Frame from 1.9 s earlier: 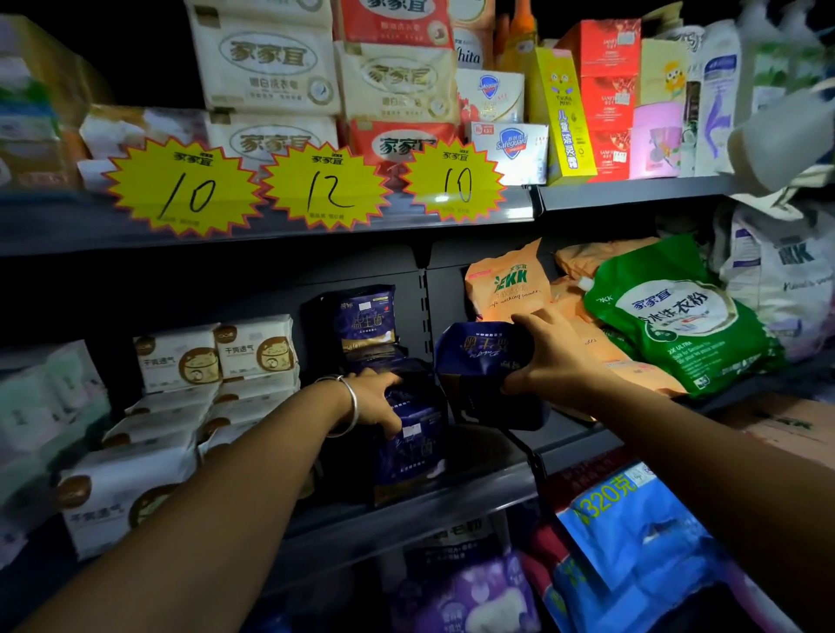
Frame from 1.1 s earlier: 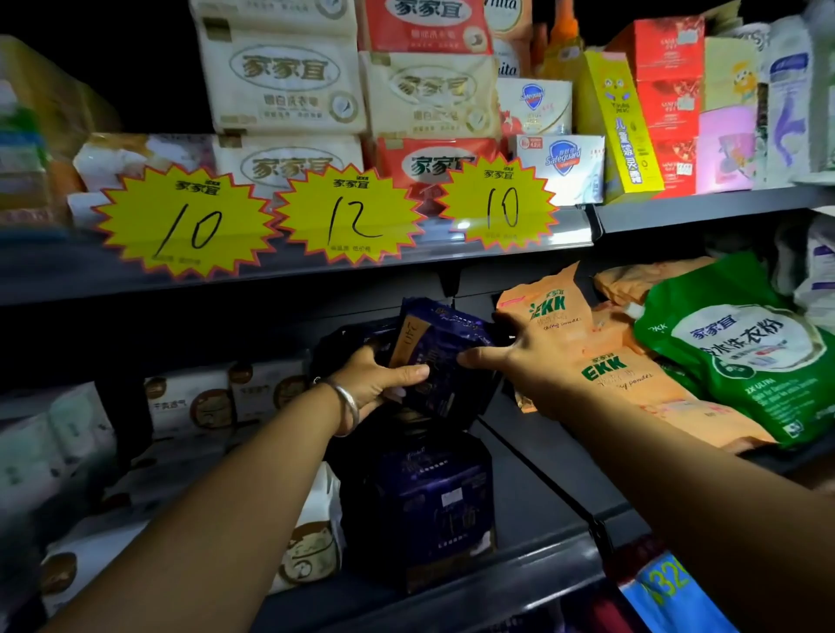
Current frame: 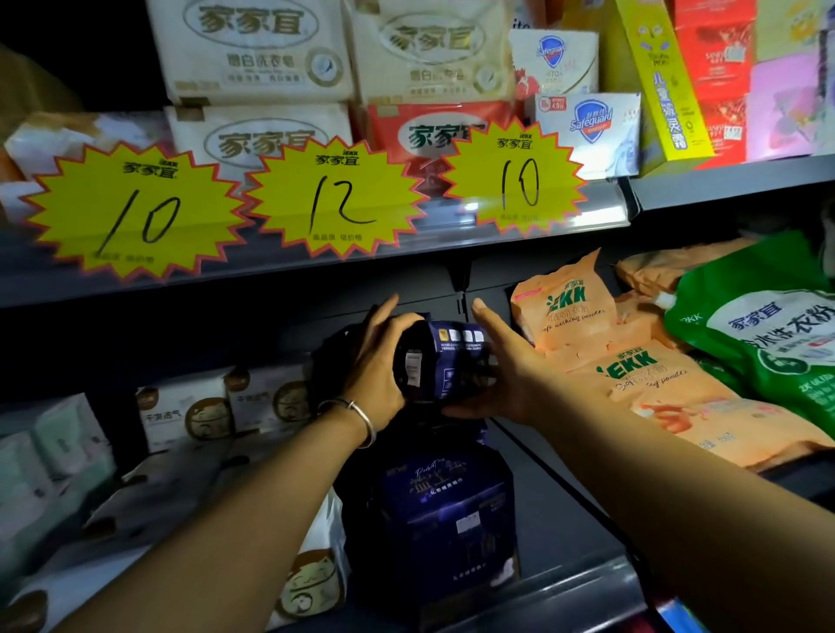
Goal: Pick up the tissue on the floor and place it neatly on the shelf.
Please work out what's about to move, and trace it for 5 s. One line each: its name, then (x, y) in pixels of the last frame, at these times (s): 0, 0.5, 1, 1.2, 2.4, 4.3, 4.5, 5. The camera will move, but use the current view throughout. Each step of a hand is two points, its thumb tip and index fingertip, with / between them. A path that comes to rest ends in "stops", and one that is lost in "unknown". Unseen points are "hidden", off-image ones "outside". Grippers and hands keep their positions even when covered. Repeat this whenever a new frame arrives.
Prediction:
dark purple tissue pack: (444, 362) (450, 344) (430, 343) (421, 339) (401, 367) (398, 371) (401, 364) (406, 370)
left hand: (425, 387)/(419, 315) (414, 316)/(402, 338) (426, 351)/(384, 338) (415, 347)/(379, 334) (387, 400)/(360, 393) (406, 413)/(371, 408) (388, 390)/(361, 374) (292, 416)/(308, 393)
right hand: (474, 313)/(458, 348) (453, 330)/(464, 350) (440, 347)/(446, 351) (434, 341)/(431, 359) (438, 371)/(433, 348) (431, 431)/(417, 412) (398, 408)/(387, 388) (352, 414)/(350, 404)

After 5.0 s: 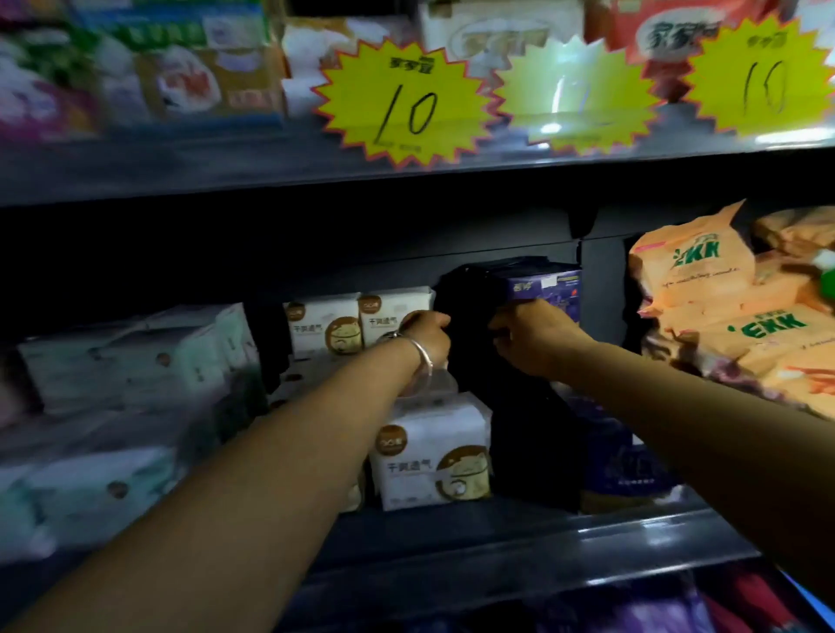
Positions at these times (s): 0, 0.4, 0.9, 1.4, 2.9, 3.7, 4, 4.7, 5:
small pale green tissue pack: (72, 372) (72, 372) (72, 372) (72, 372) (72, 372) (63, 371) (88, 366) (94, 362) (121, 366)
small pale green tissue pack: (167, 369) (167, 369) (167, 369) (167, 369) (167, 369) (169, 366) (170, 366) (187, 357) (194, 359)
left hand: (436, 334)/(444, 318) (312, 403)/(302, 378) (315, 404)/(303, 385) (312, 379)/(307, 368) (277, 377)/(285, 362) (46, 390)/(66, 345) (96, 371)/(118, 317) (90, 371)/(90, 308) (106, 383)/(107, 314)
right hand: (495, 338)/(487, 330) (387, 467)/(394, 382) (377, 488)/(385, 382) (365, 361)/(410, 355) (342, 354)/(357, 352) (164, 377)/(157, 316) (155, 387)/(159, 319) (158, 385)/(178, 307) (162, 383)/(180, 323)

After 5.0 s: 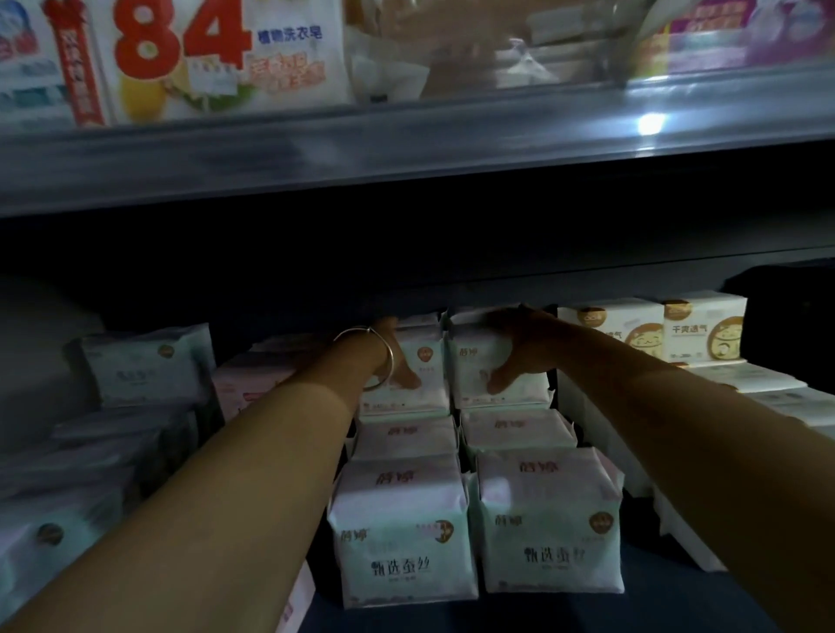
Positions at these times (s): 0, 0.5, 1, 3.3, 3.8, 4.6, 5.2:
left hand: (417, 389)/(386, 315) (419, 390)/(392, 309) (426, 461)/(395, 433) unknown
right hand: (490, 391)/(476, 325) (493, 391)/(475, 314) (513, 529)/(521, 417) (216, 585)/(254, 507) outside/(29, 521) outside/(38, 521) outside/(35, 525)

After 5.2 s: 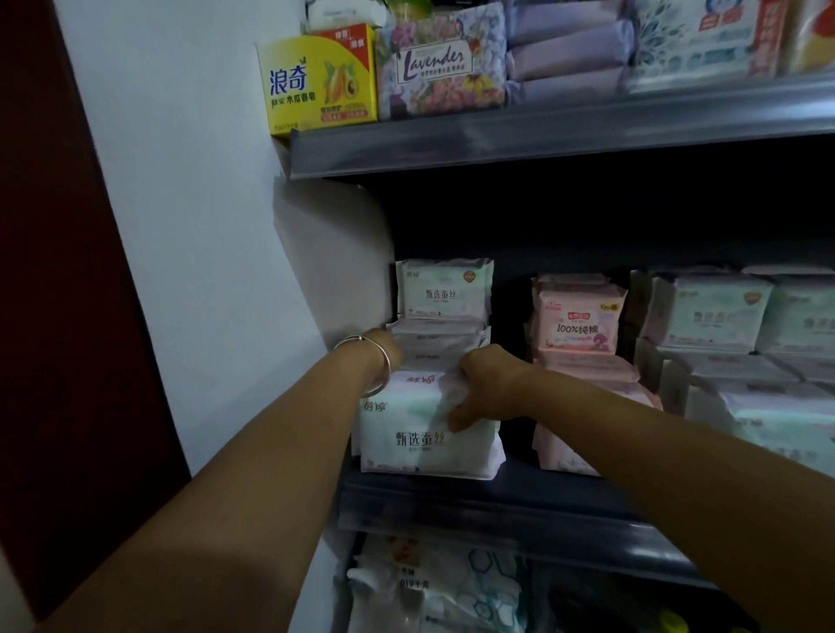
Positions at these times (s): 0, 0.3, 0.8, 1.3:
left hand: (388, 353)/(383, 352) (402, 347)/(410, 362) (394, 351)/(391, 356) (406, 349)/(403, 359)
right hand: (443, 425)/(458, 382) (452, 414)/(461, 376) (413, 432)/(437, 356) (418, 418)/(436, 358)

